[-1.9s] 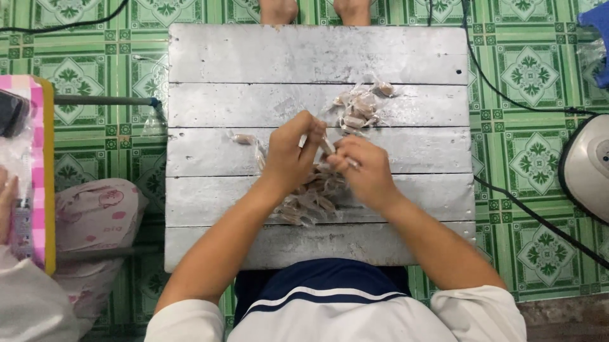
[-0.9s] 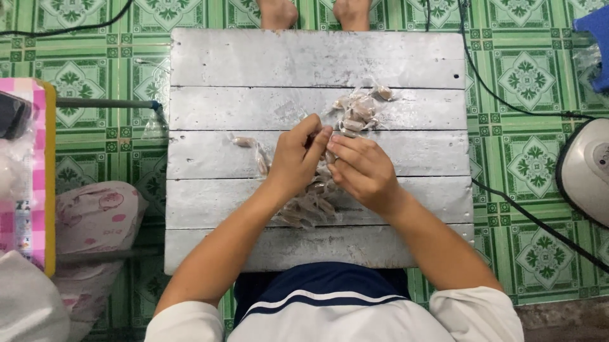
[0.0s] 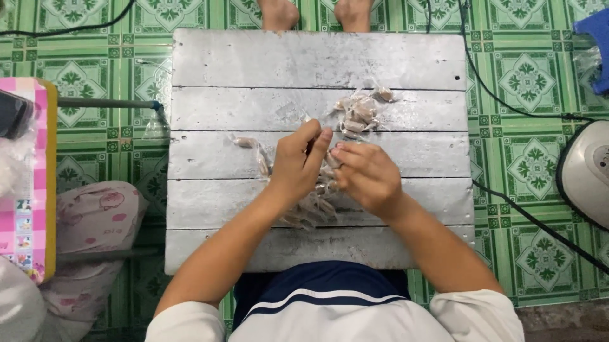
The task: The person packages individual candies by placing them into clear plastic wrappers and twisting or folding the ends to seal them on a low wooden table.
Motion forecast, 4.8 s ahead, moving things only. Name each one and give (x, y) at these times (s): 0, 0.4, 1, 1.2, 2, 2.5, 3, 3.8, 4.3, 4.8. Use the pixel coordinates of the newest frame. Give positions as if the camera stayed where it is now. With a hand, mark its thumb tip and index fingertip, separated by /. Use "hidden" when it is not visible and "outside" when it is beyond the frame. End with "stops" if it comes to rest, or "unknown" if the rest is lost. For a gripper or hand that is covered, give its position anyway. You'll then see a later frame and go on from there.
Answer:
brown candy in clear wrapper: (332, 159) (338, 160) (334, 156) (335, 161) (345, 153) (326, 156) (335, 144) (342, 137) (338, 137) (339, 150)
left hand: (328, 129)/(318, 154) (334, 147)/(320, 162) (327, 131)/(322, 155) (337, 141)/(325, 156) (343, 144)/(332, 157) (328, 128)/(319, 147) (339, 136)/(323, 143) (331, 140)/(332, 132) (339, 146)/(340, 128) (334, 146)/(329, 143)
right hand: (334, 168)/(338, 168) (346, 159)/(351, 176) (334, 163)/(345, 175) (340, 168)/(344, 186) (351, 146)/(349, 162) (329, 156)/(328, 168) (334, 154)/(336, 141) (348, 142)/(353, 130) (346, 137)/(350, 155) (348, 145)/(356, 169)

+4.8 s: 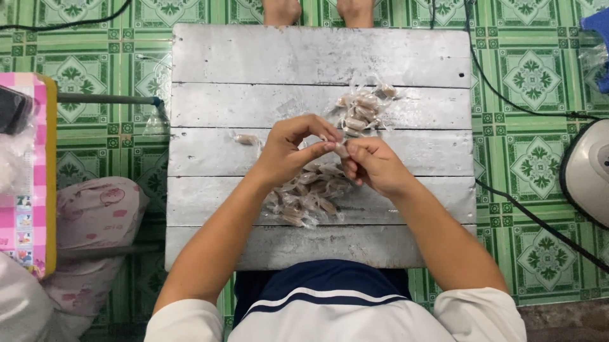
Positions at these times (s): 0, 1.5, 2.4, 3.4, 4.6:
left hand: (336, 146)/(331, 143) (337, 133)/(338, 138) (347, 148)/(341, 154) (332, 131)/(329, 147) (331, 133)/(325, 150)
right hand: (350, 145)/(357, 168) (355, 151)/(354, 160) (352, 148)/(357, 165) (339, 164)/(344, 166) (333, 167)/(334, 164)

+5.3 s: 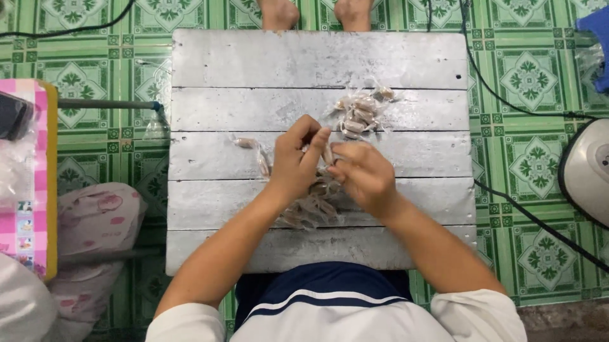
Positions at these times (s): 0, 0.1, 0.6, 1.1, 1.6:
brown candy in clear wrapper: (327, 154) (332, 154) (358, 127) (363, 122) (356, 125)
left hand: (325, 128)/(324, 144) (327, 128)/(327, 146) (316, 127)/(309, 124) (278, 129)/(280, 114) (299, 151)/(303, 142)
right hand: (328, 164)/(332, 163) (335, 168)/(337, 163) (358, 137)/(369, 144) (365, 126)/(381, 120) (354, 137)/(361, 132)

